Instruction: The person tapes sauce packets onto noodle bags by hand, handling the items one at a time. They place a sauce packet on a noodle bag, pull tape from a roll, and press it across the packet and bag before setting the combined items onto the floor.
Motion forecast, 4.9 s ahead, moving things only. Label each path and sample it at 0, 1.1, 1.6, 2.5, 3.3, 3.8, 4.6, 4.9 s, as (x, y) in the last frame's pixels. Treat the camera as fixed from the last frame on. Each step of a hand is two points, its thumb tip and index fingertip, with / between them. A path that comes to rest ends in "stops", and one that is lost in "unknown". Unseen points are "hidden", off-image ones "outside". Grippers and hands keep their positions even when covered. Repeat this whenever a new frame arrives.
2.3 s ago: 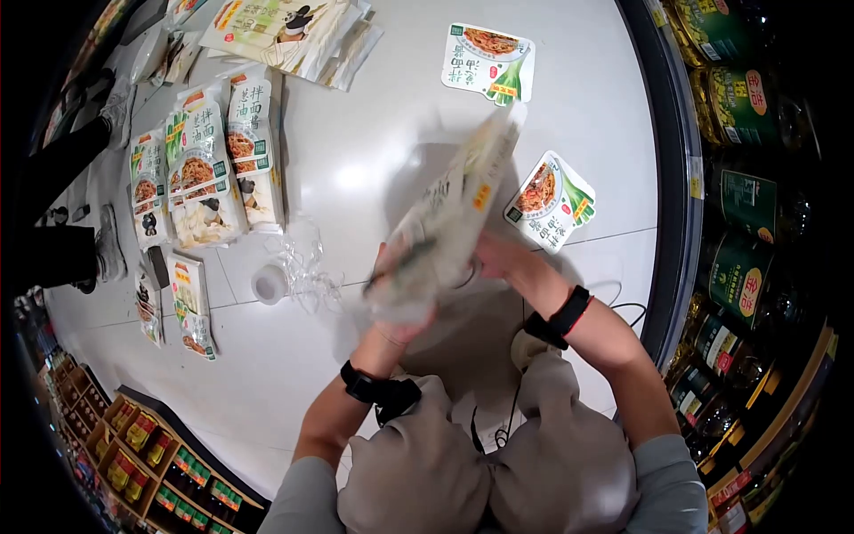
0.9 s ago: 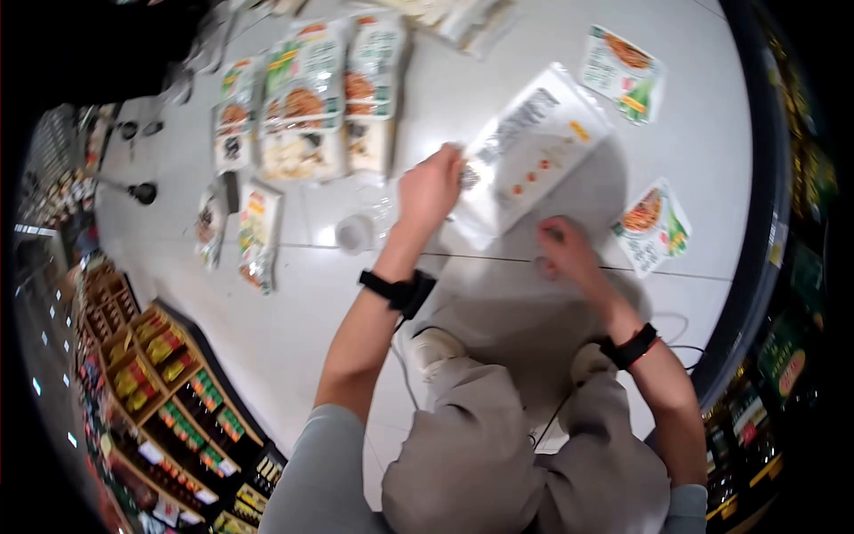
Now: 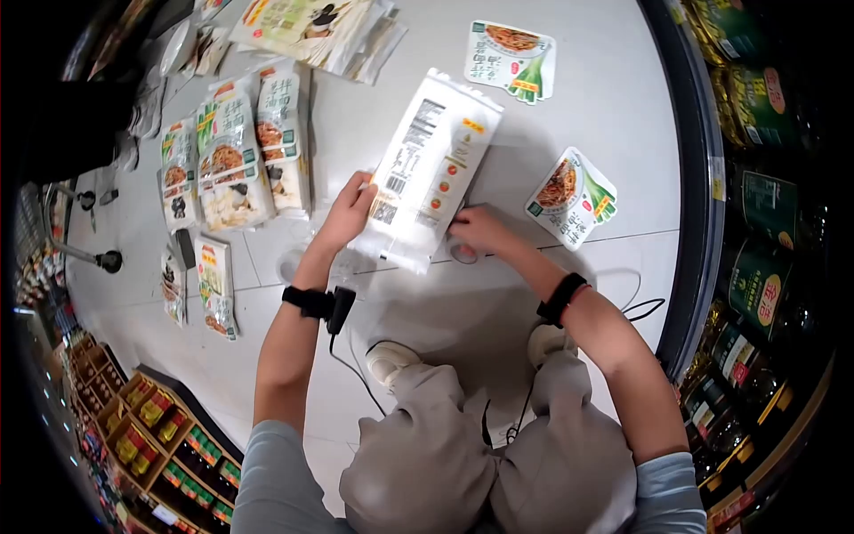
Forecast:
noodle bag with sauce packet taped on: (430, 171) (459, 203) (461, 205) (466, 202) (469, 214) (505, 239) (468, 206) (468, 208)
roll of clear tape: (464, 247) hidden (498, 282) (512, 289) (532, 284) (524, 303) (515, 285) (520, 284)
left hand: (374, 184)/(379, 184) (461, 292)/(474, 294) (402, 260)/(392, 264) (420, 241)/(400, 227) (437, 255)/(440, 232) (455, 258)/(483, 267) (453, 285)/(450, 261) (462, 272)/(458, 265)
right hand: (452, 223)/(450, 226) (466, 258)/(473, 227) (472, 256)/(488, 249) (492, 266)/(496, 262) (514, 260)/(508, 253) (500, 269)/(485, 250) (484, 260)/(497, 240) (496, 253)/(501, 248)

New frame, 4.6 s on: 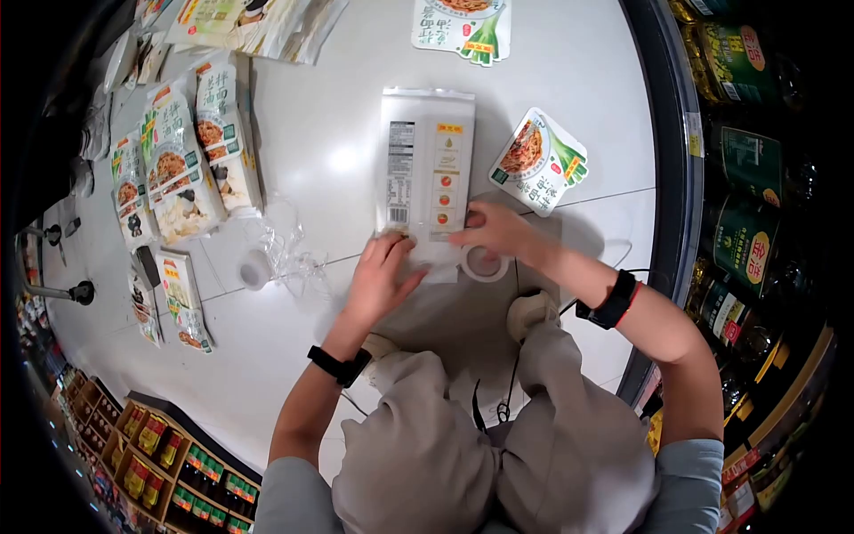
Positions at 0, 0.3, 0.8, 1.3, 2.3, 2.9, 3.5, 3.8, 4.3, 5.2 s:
noodle bag with sauce packet taped on: (426, 180) (426, 182) (421, 173) (416, 174) (440, 202) (441, 217) (437, 212) (446, 205) (441, 205) (451, 176)
roll of clear tape: (486, 260) (492, 259) (507, 266) (502, 265) (493, 263) (499, 274) (539, 271) (508, 272) (504, 276) (483, 234)
left hand: (419, 267)/(413, 242) (428, 252)/(422, 245) (373, 212)/(366, 210) (373, 205)/(360, 199) (368, 225)/(382, 228) (413, 262)/(414, 254) (405, 249)/(415, 248) (402, 245)/(413, 240) (396, 274)/(395, 262) (432, 255)/(457, 270)
right hand: (450, 237)/(462, 214) (461, 228)/(467, 222) (491, 254)/(494, 251) (481, 246)/(485, 244) (448, 240)/(468, 192) (452, 254)/(466, 196) (516, 257)/(518, 253) (486, 247)/(469, 238) (488, 252)/(465, 239) (457, 213)/(458, 210)

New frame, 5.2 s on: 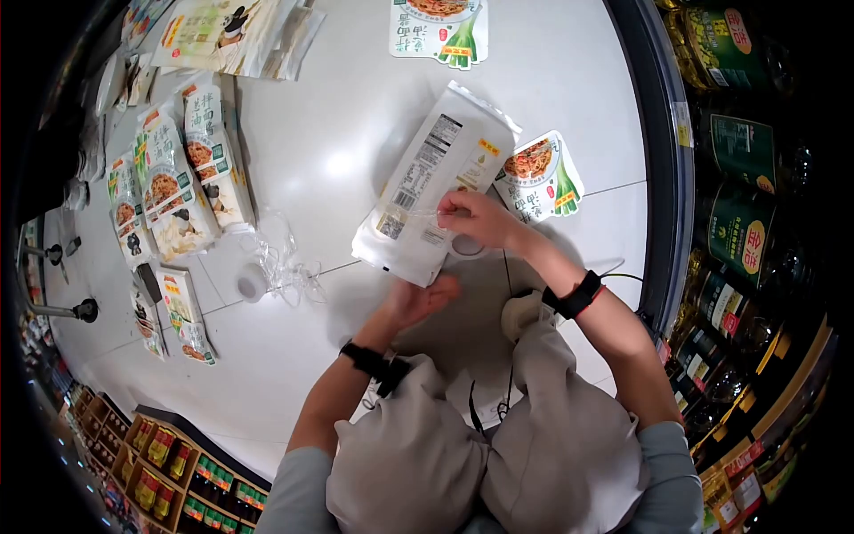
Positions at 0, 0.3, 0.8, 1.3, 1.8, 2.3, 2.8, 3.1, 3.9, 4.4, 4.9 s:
noodle bag with sauce packet taped on: (435, 183) (439, 181) (443, 176) (450, 181) (447, 178) (449, 180) (440, 222) (407, 212) (404, 192) (406, 192) (454, 234)
roll of clear tape: (468, 239) (485, 242) (514, 248) (499, 285) (487, 286) (482, 280) (476, 295) (475, 283) (514, 238) (535, 240) (462, 293)
left hand: (422, 261)/(446, 275) (428, 280)/(428, 278) (455, 244)/(459, 234) (407, 225)/(407, 224) (390, 222)/(384, 212) (418, 226)/(393, 198) (407, 253)/(445, 252) (371, 274)/(384, 261) (399, 265)/(393, 249) (385, 255)/(384, 237) (398, 301)/(417, 276)
right hand: (441, 220)/(443, 216) (455, 217)/(470, 226) (483, 223)/(493, 229) (478, 262)/(491, 260) (456, 256)/(472, 257) (453, 250)/(469, 255) (454, 281)/(441, 222) (422, 270)/(446, 189) (487, 234)/(497, 228) (518, 227)/(519, 225) (436, 275)/(406, 231)

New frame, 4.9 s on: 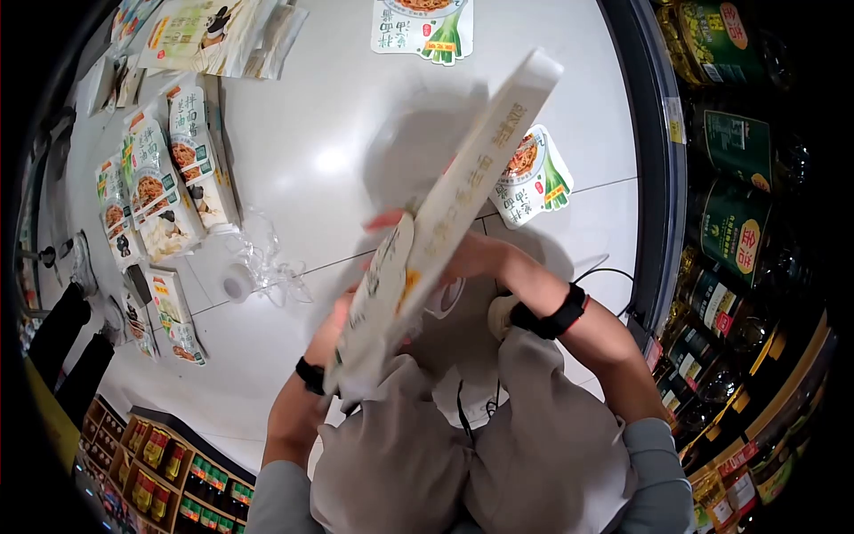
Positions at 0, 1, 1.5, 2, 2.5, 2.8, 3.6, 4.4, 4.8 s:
noodle bag with sauce packet taped on: (434, 234) (435, 201) (442, 201) (406, 187) (375, 180) (377, 183) (354, 183) (328, 197) (331, 198)
roll of clear tape: (442, 294) (500, 271) (504, 312) (457, 241) (477, 234) (490, 230) (432, 232) hidden hidden
left hand: (377, 302)/(398, 276) (369, 253)/(391, 242) (375, 252)/(400, 239) (396, 259)/(420, 258) (378, 244)/(370, 228) (362, 249)/(363, 228) (326, 240)/(328, 248) (313, 267)/(334, 265) (350, 245)/(336, 235)
right hand: (415, 275)/(385, 231) (470, 250)/(456, 209) (489, 287)/(495, 294) (424, 231)/(444, 147) (423, 228)/(426, 185) (468, 217)/(473, 216) (397, 215)/(399, 212) (353, 248)/(364, 193) (399, 225)/(401, 216)

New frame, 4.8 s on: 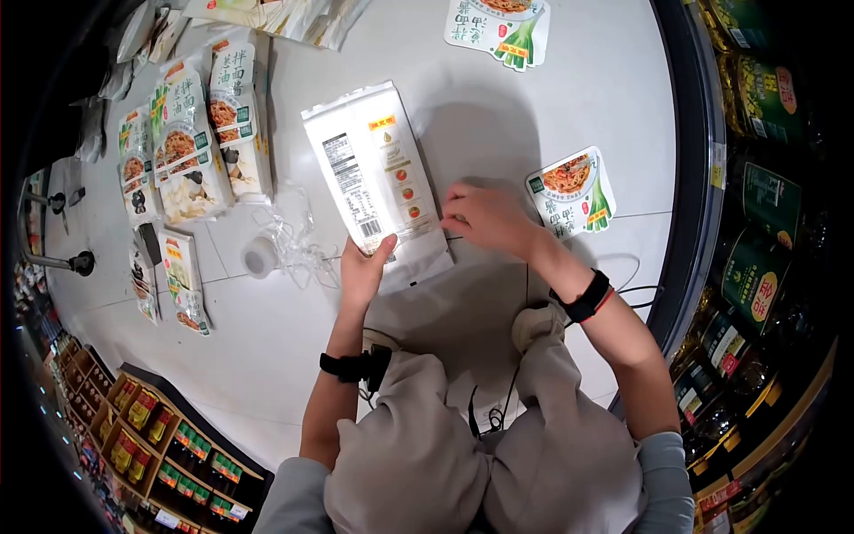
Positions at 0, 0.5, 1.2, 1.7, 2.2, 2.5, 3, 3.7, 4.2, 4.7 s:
noodle bag with sauce packet taped on: (376, 184) (349, 196) (379, 175) (459, 161) (448, 175) (440, 187) (250, 279) (249, 321) stops
noodle bag with sauce packet taped on: (183, 279) (183, 279) (183, 279) (183, 279) (183, 279) (183, 279) (183, 279) (183, 279) (187, 280) (169, 319)
roll of clear tape: hidden (666, 272) (512, 210) hidden hidden hidden (389, 301) (501, 225) (524, 229) (505, 231)
left hand: (392, 236)/(376, 223) (340, 234)/(341, 223) (392, 223)/(380, 208) (440, 251)/(449, 229) (425, 234)/(413, 214) (398, 277)/(391, 258) (265, 359)/(249, 337) (222, 346)/(214, 338) (192, 311)/(177, 301) (176, 346)/(168, 341)
right hand: (450, 224)/(453, 215) (659, 251)/(660, 254) (496, 252)/(495, 213) (472, 214)/(467, 198) (468, 226)/(460, 211) (469, 255)/(464, 228) (321, 345)/(293, 301) (521, 238)/(508, 219) (561, 247)/(547, 231) (528, 247)/(518, 233)

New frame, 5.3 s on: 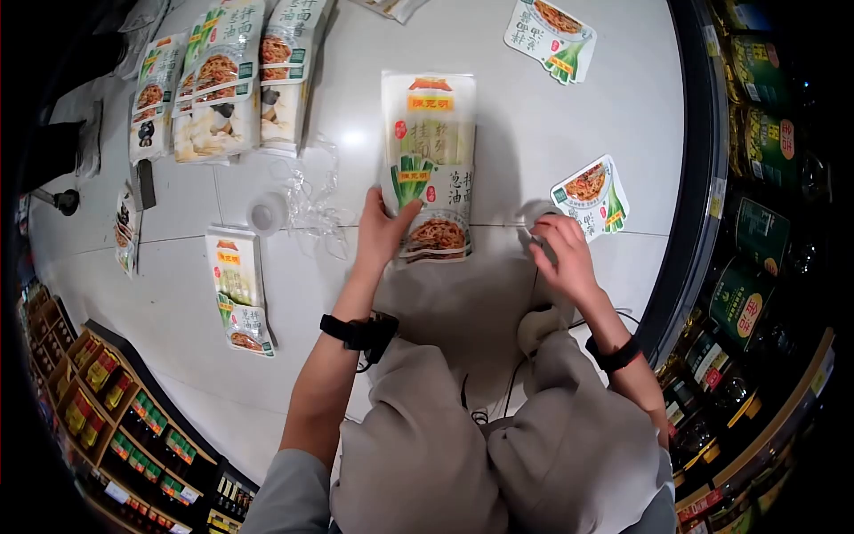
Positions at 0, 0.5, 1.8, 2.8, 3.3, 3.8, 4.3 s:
noodle bag with sauce packet taped on: (430, 167) (436, 163) (436, 162) (436, 162) (436, 162) (437, 167) (438, 190)
roll of clear tape: (539, 220) (546, 221) (492, 253) (514, 208) (509, 223) (503, 241) (496, 262)
left hand: (411, 204)/(394, 194) (419, 205)/(422, 192) (335, 202)/(334, 212) (319, 184)/(319, 197) (330, 185)/(326, 182) (391, 212)/(400, 201) (397, 186)/(406, 177)
right hand: (538, 245)/(539, 231) (546, 243)/(548, 226) (503, 263)/(500, 245) (503, 220)/(503, 212) (482, 212)/(484, 197) (483, 210)/(485, 198) (482, 245)/(467, 246)

